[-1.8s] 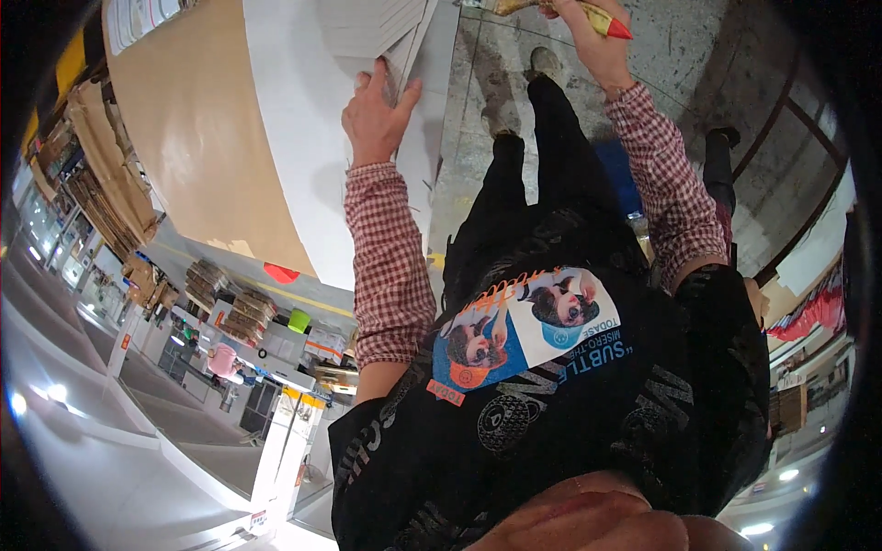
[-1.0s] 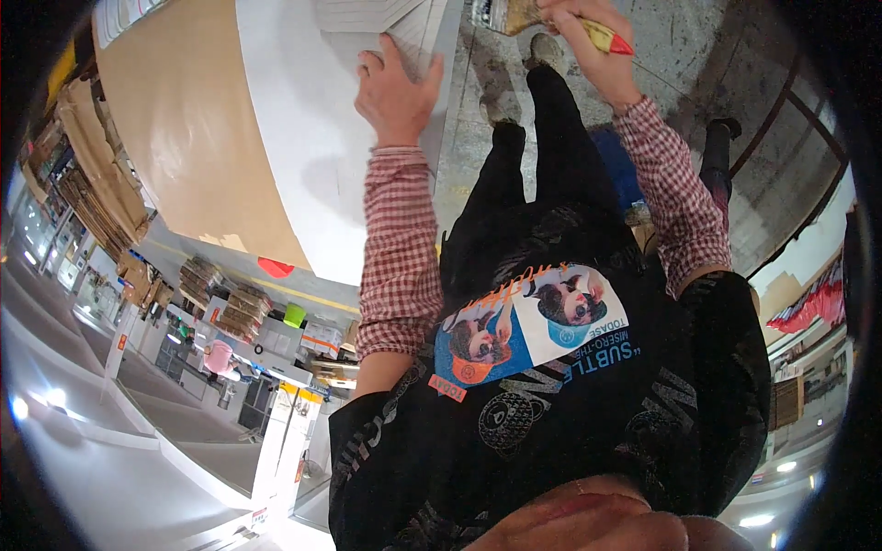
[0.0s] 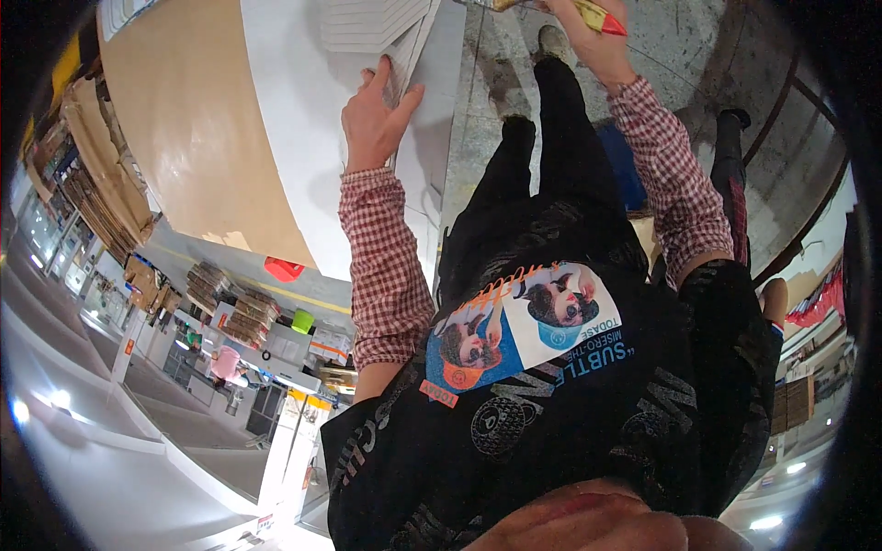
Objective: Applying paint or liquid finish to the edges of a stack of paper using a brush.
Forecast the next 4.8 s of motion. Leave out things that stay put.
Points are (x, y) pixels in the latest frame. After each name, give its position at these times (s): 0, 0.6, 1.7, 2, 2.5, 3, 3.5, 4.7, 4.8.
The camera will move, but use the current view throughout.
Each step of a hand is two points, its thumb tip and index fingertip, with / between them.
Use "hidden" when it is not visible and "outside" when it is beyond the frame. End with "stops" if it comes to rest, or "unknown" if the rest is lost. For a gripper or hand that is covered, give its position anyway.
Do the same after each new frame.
paintbrush with red-tipped yellow handle: (558, 6) (550, 40) (540, 58) (536, 63) (520, 52) (526, 60) (522, 78) (532, 112) (538, 117)
fanned stack of white paper sheets: (386, 44) (397, 61) (395, 61) (390, 58) (385, 66) (393, 66) (385, 84) (395, 106) (400, 103)
left hand: (421, 88)/(380, 58) (450, 105)/(385, 78) (445, 102)/(395, 69) (447, 122)/(385, 95) (417, 124)/(382, 90) (437, 111)/(391, 76) (436, 134)/(376, 114) (445, 149)/(384, 131) (444, 150)/(386, 128)
right hand: outside (560, 34)/(553, 38) (554, 59)/(542, 58) (545, 64)/(539, 65) (551, 59)/(539, 56) (519, 61)/(519, 61) (530, 79)/(522, 78) (545, 116)/(535, 115) (558, 127)/(545, 123)

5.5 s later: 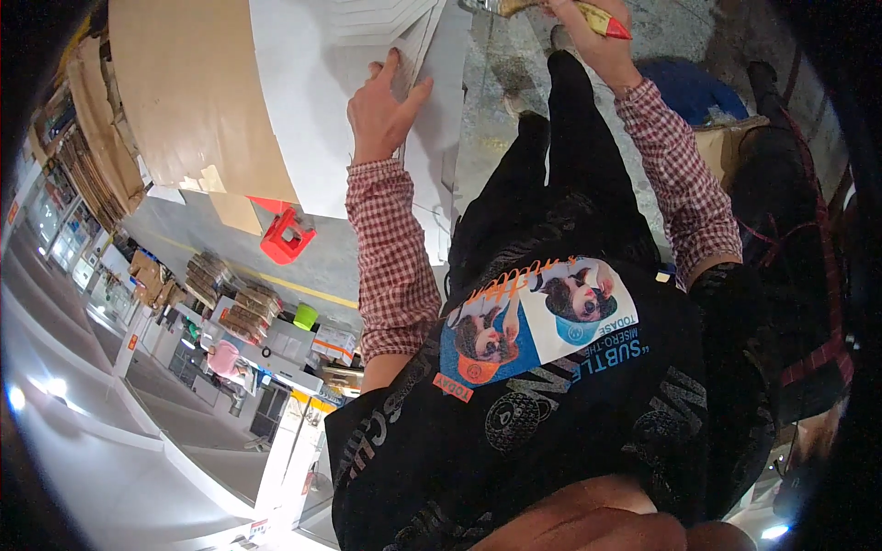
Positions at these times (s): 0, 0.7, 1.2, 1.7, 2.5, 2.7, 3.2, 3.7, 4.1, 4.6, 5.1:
paintbrush with red-tipped yellow handle: (551, 7) (558, 22) (542, 3) (538, 12) (548, 4) outside (566, 1) outside hidden hidden hidden
fanned stack of white paper sheets: (393, 34) (402, 37) (388, 32) (395, 29) (392, 26) (382, 28) outside hidden hidden hidden hidden
left hand: (432, 81)/(392, 51) (448, 91)/(386, 61) (427, 84)/(389, 56) (438, 71)/(399, 42) (436, 88)/(394, 54) (431, 84)/(391, 51) (441, 70)/(381, 38) (391, 36)/(318, 32) outside outside outside
right hand: outside (583, 26)/(570, 27) outside (540, 3)/(540, 10) outside/(553, 7) outside outside outside unknown

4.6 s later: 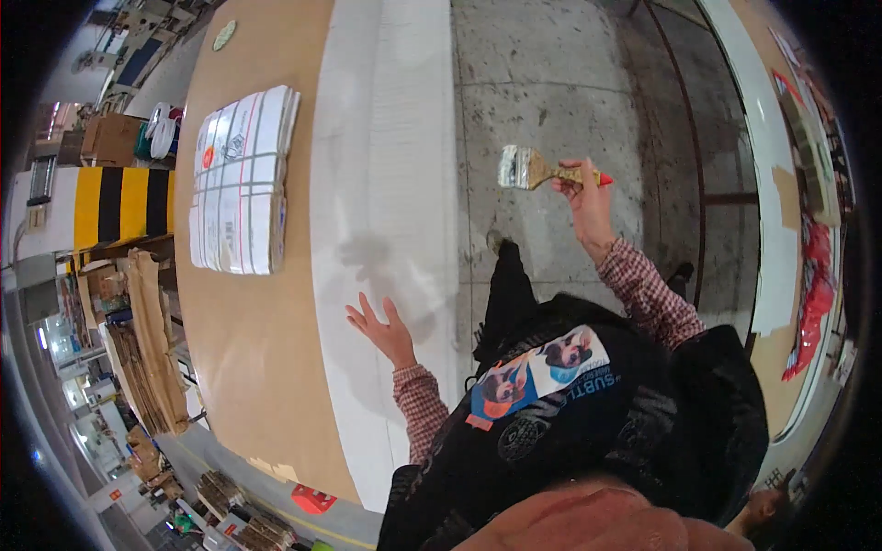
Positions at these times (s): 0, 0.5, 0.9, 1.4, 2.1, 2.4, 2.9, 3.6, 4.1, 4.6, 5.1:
paintbrush with red-tipped yellow handle: (551, 172) (581, 7) outside outside outside outside outside outside outside (329, 224) (337, 336)
left hand: (383, 293)/(355, 287) (384, 270)/(357, 267) (408, 248)/(381, 263) (432, 195)/(397, 210) (440, 199)/(407, 211) unknown
right hand: (585, 154)/(568, 157) outside outside outside outside outside outside outside outside (312, 189)/(320, 205) (330, 310)/(337, 321)

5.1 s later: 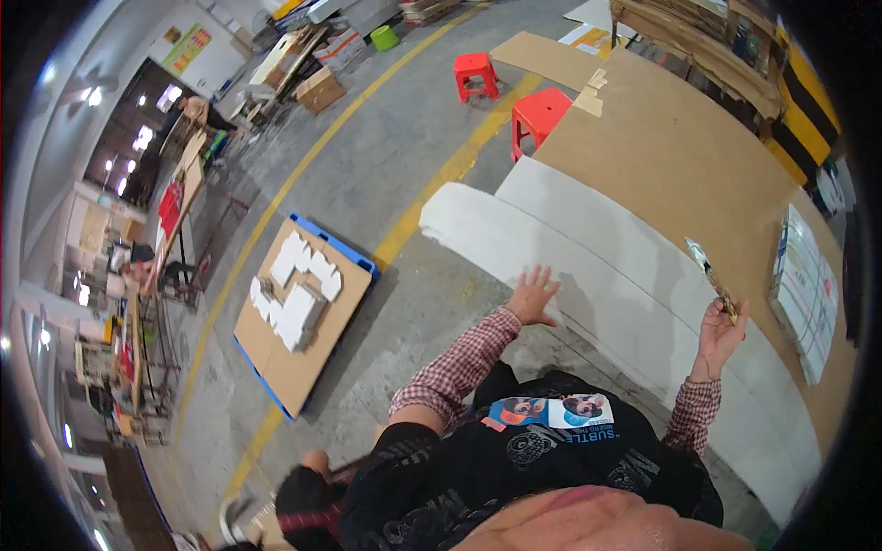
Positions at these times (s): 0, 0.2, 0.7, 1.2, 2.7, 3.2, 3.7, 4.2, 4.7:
paintbrush with red-tipped yellow handle: (718, 285) (700, 318) (647, 391) (563, 409) (589, 381) (582, 383) (568, 385) (586, 380) (582, 372)
fanned stack of white paper sheets: (606, 314) (606, 314) (606, 314) (606, 314) (607, 291) (604, 291) (577, 276) (580, 267) (579, 264)
left hand: (554, 325)/(556, 280) (553, 331)/(584, 291) (554, 333)/(599, 306) (566, 318)/(604, 299) (567, 293)/(596, 285) (566, 296)/(598, 288) (522, 291)/(565, 261) (539, 268)/(566, 257) (540, 270)/(569, 259)
right hand: (743, 302)/(734, 301) (723, 344)/(715, 341) (657, 436)/(652, 421) (561, 444)/(561, 432) (597, 396)/(592, 388) (593, 401)/(589, 392) (576, 403)/(572, 394) (593, 393)/(585, 385) (591, 383)/(579, 378)

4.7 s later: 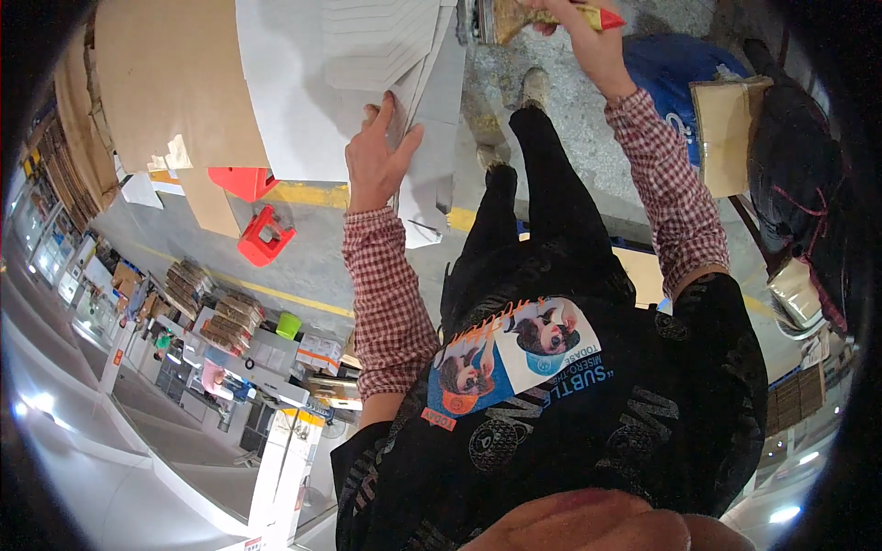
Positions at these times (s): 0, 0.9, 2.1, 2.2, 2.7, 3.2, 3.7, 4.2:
paintbrush with red-tipped yellow handle: (542, 15) (551, 46) (549, 99) (558, 96) (533, 104) (540, 140) (547, 135) (534, 156)
fanned stack of white paper sheets: (386, 62) (391, 77) (396, 103) (397, 102) (388, 107) (397, 116) stops
left hand: (421, 127)/(385, 92) (422, 151)/(387, 113) (434, 168)/(389, 129) (426, 170)/(393, 128) (429, 166)/(396, 126) (447, 168)/(399, 139) (423, 176)/(400, 129) (449, 167)/(418, 126)
right hand: outside/(553, 16) (567, 31)/(561, 45) (568, 90)/(562, 100) (590, 90)/(571, 98) (562, 95)/(552, 103) (561, 136)/(556, 142) (545, 113)/(537, 117) (551, 151)/(547, 155)

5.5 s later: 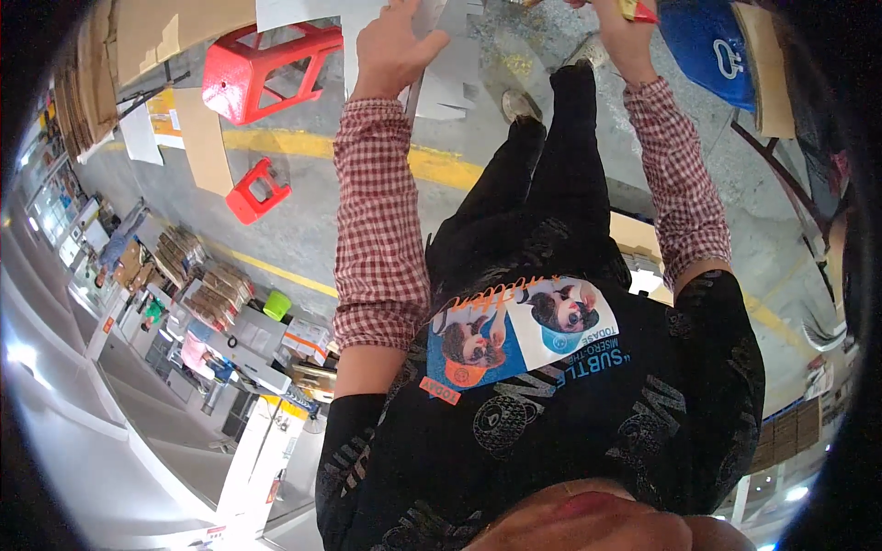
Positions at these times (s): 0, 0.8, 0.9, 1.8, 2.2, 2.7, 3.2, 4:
paintbrush with red-tipped yellow handle: (617, 6) (576, 8) (574, 7) (568, 23) (632, 17) hidden hidden hidden
fanned stack of white paper sheets: (400, 14) (362, 72) (363, 73) (413, 7) hidden hidden hidden hidden
left hand: (440, 34)/outside (456, 30)/outside (459, 31)/outside (463, 36)/outside (466, 71)/(430, 18) (376, 62)/(330, 55) unknown
right hand: outside outside/(580, 11) outside/(580, 9) (566, 12)/(561, 17) (666, 3)/(654, 15) unknown

